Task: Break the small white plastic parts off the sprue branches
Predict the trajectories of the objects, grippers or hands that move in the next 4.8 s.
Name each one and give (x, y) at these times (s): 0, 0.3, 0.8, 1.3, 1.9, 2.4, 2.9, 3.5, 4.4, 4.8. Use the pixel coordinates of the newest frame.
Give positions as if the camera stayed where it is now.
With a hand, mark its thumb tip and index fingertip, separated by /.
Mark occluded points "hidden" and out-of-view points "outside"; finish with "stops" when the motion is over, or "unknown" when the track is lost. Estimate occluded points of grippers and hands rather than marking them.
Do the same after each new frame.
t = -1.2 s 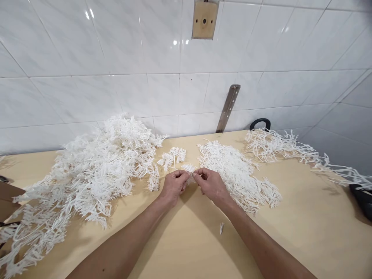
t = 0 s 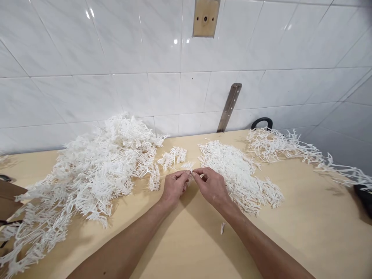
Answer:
right hand: (195, 173)/(193, 174) (195, 174)/(194, 177) (192, 175)/(192, 180) (196, 175)/(197, 181) (200, 171)/(197, 173) (193, 175)/(191, 175) (195, 174)/(191, 176) (197, 175)/(193, 176) (193, 178)/(194, 181) (195, 176)/(195, 180)

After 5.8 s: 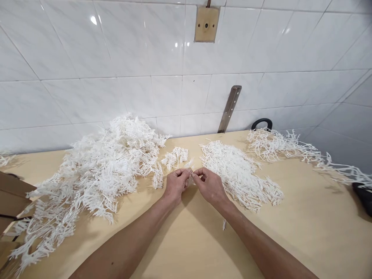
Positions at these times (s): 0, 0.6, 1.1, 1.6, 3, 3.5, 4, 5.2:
right hand: (194, 174)/(194, 177) (194, 176)/(193, 179) (195, 180)/(195, 186) (217, 166)/(216, 165) (193, 179)/(193, 183) (222, 162)/(221, 162) (198, 176)/(195, 180) (201, 170)/(201, 175)

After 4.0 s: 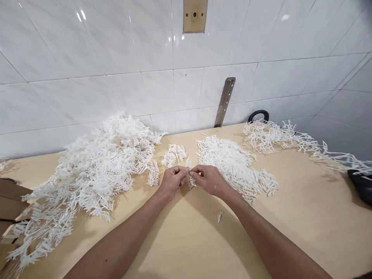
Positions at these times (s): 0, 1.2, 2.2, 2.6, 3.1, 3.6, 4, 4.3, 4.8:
left hand: (191, 168)/(187, 176) (192, 168)/(188, 176) (196, 174)/(185, 175) (195, 175)/(187, 176) (195, 173)/(189, 176) (196, 175)/(188, 177) stops
right hand: (192, 172)/(191, 176) (194, 166)/(196, 170) (195, 167)/(195, 171) (195, 170)/(194, 172) (195, 169)/(197, 175) (197, 168)/(196, 170) (199, 170)/(198, 173) (198, 170)/(196, 172) (209, 162)/(207, 164)

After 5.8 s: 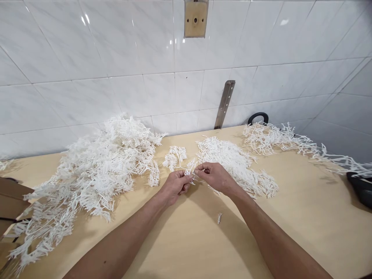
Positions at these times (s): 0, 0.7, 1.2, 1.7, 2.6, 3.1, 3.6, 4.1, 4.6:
left hand: (196, 176)/(189, 180) (197, 176)/(189, 180) (198, 177)/(189, 181) (195, 174)/(188, 179) (196, 173)/(188, 179) (193, 171)/(186, 177) (193, 171)/(186, 178) (194, 172)/(186, 179) (192, 170)/(185, 178)
right hand: (197, 172)/(196, 176) (196, 173)/(197, 178) (199, 171)/(197, 175) (201, 167)/(198, 170) (200, 172)/(198, 176) (204, 167)/(201, 168) (193, 174)/(194, 179) (195, 175)/(195, 180) (212, 163)/(209, 163)

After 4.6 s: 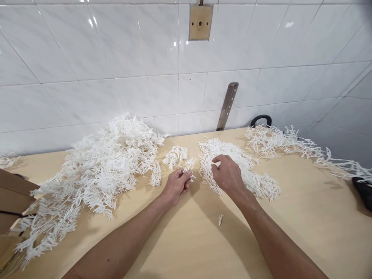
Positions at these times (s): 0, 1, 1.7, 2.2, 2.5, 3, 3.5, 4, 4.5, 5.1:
left hand: (195, 170)/(187, 178) (195, 174)/(188, 177) (196, 180)/(191, 178) (194, 172)/(185, 175) (192, 171)/(183, 175) (192, 172)/(182, 174) (194, 174)/(185, 175) (197, 175)/(191, 178) (201, 177)/(193, 181) (195, 172)/(191, 177)
right hand: (214, 165)/(212, 165) (197, 176)/(196, 180) (197, 180)/(196, 184) (216, 167)/(210, 165) (193, 177)/(193, 178) (193, 176)/(193, 181) (210, 166)/(211, 169) (215, 163)/(213, 165) (195, 172)/(195, 177) (196, 171)/(196, 176)

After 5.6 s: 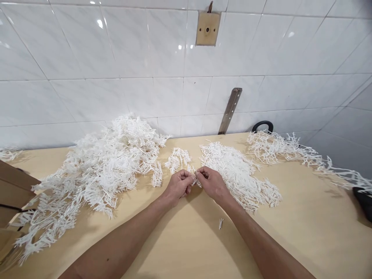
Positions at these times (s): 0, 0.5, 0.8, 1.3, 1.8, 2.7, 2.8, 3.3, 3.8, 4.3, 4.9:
white plastic sprue branch: (194, 177) (194, 177) (194, 177) (195, 179) (193, 177) (189, 173) (191, 173) (193, 170) (195, 169) (194, 173) (193, 172)
left hand: (198, 176)/(191, 180) (198, 178)/(192, 182) (198, 177)/(194, 187) (199, 183)/(195, 188) (197, 178)/(192, 182) (191, 168)/(188, 174) (191, 168)/(189, 175) (192, 166)/(201, 170) (193, 167)/(195, 171) (195, 171)/(193, 179) (193, 171)/(191, 178)

